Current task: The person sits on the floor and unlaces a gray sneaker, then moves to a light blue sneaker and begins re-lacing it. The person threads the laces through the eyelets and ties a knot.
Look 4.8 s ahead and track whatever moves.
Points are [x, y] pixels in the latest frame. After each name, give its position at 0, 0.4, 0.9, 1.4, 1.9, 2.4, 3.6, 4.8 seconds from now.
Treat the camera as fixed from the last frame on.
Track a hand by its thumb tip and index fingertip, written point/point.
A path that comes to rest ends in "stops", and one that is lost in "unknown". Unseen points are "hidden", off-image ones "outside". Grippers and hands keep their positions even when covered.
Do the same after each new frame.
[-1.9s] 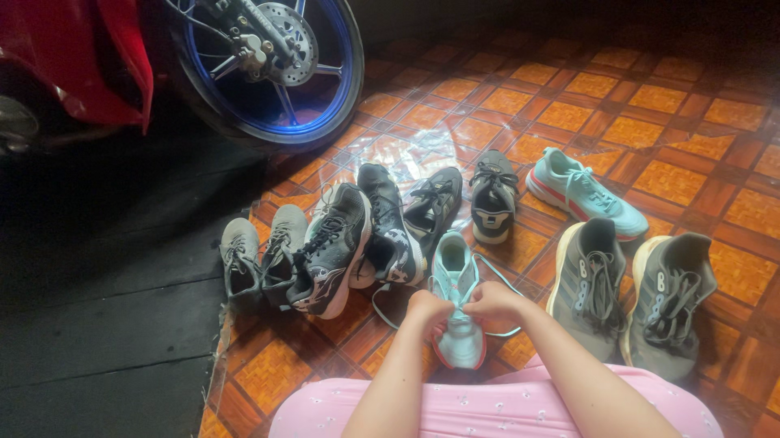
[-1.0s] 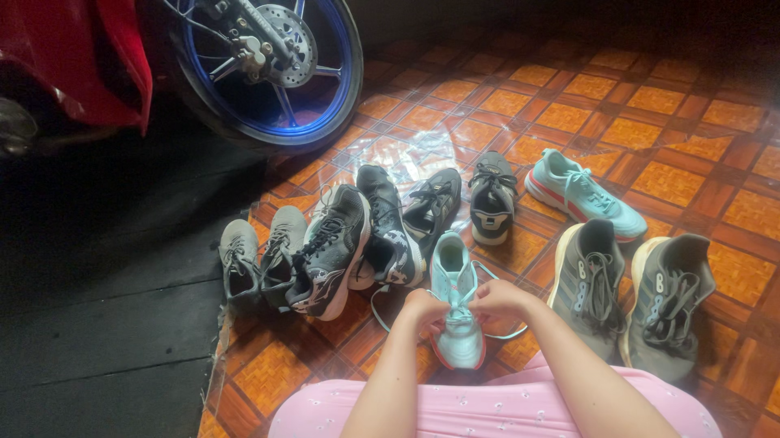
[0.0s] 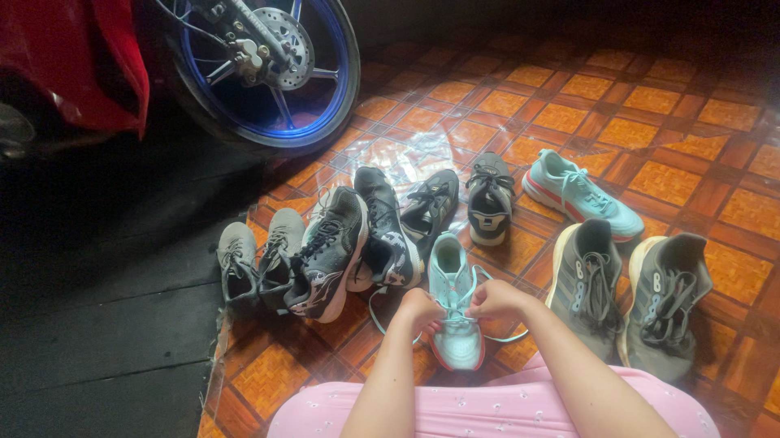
left hand: [444, 314]/[441, 314] [438, 306]/[430, 310] [446, 318]/[438, 315] [432, 306]/[415, 302] [426, 320]/[427, 305] [439, 323]/[421, 315] [445, 318]/[434, 311] [382, 300]/[377, 292]
right hand: [470, 315]/[480, 316] [484, 306]/[491, 311] [470, 313]/[477, 309] [498, 317]/[506, 311] [487, 314]/[491, 309] [479, 313]/[484, 304] [478, 313]/[489, 306] [567, 299]/[585, 296]

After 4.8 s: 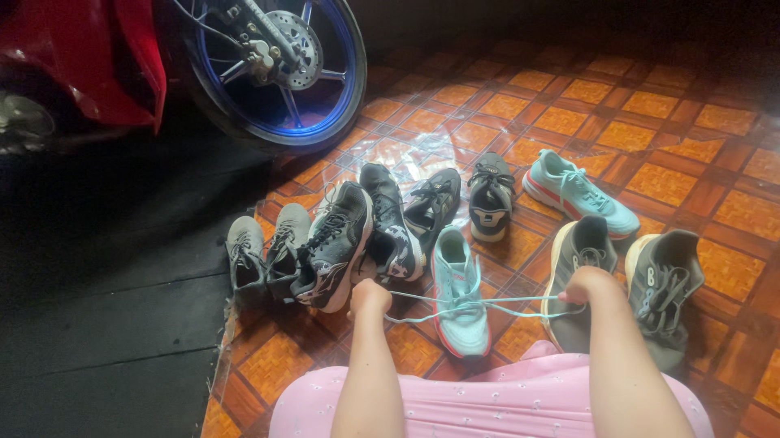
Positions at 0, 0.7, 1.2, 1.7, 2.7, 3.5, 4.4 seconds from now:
left hand: [382, 295]/[377, 288] [448, 306]/[440, 300] [431, 300]/[425, 294] [404, 292]/[399, 285] [432, 315]/[439, 304] [433, 305]/[436, 302] [438, 304]/[433, 304]
right hand: [562, 296]/[580, 294] [469, 304]/[476, 296] [487, 307]/[471, 300] [485, 310]/[474, 303] [474, 306]/[469, 303] [457, 308]/[464, 292] [449, 309]/[446, 302]

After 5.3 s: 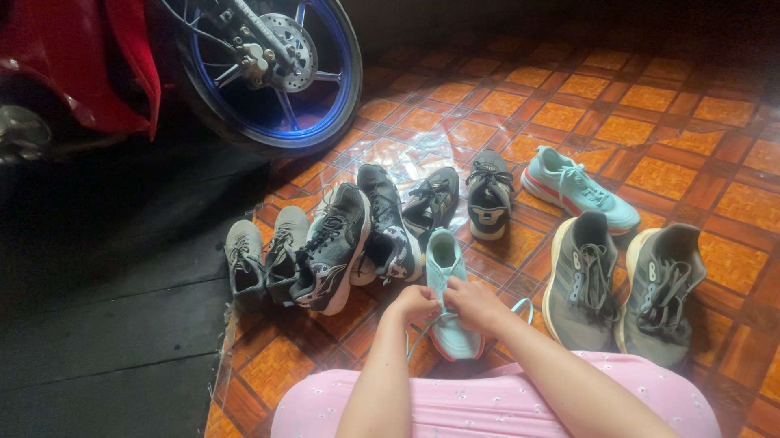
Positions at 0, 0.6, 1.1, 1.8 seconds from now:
right hand: [462, 313]/[453, 306] [458, 311]/[450, 306] [448, 306]/[447, 303] [440, 301]/[447, 302]

